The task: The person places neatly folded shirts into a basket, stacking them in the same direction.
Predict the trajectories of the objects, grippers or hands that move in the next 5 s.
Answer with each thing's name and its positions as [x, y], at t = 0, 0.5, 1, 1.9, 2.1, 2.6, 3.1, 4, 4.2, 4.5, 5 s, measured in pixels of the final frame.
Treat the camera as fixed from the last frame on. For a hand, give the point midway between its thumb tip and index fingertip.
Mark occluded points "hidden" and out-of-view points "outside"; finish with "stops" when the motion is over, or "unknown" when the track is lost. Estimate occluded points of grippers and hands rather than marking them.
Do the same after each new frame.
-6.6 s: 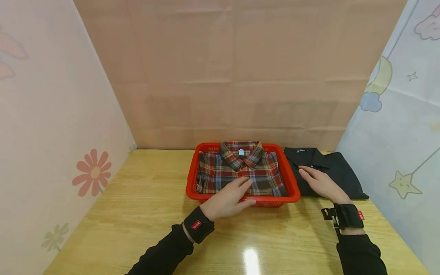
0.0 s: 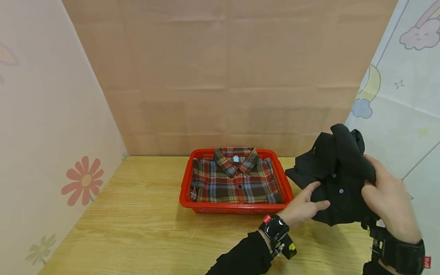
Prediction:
folded black collared shirt: [333, 179] [328, 167] [310, 166] [279, 165] [271, 165] [256, 170] [244, 171] [237, 174] stops
left hand: [331, 194] [311, 173] [292, 167] [262, 160] [255, 160] [237, 161] [223, 163] [211, 173] [210, 174] [208, 176] [208, 170]
right hand: [377, 167] [377, 165] [353, 163] [312, 161] [304, 163] [287, 169] [277, 171] [270, 173] [271, 173] [279, 169] [269, 171]

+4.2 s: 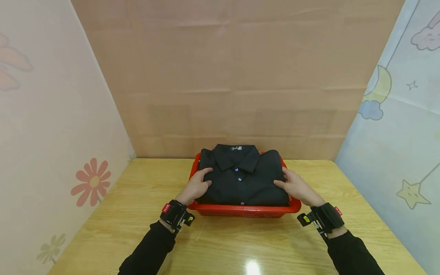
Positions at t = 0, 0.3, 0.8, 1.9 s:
right hand: [277, 176] [285, 172] [275, 173] [267, 175]

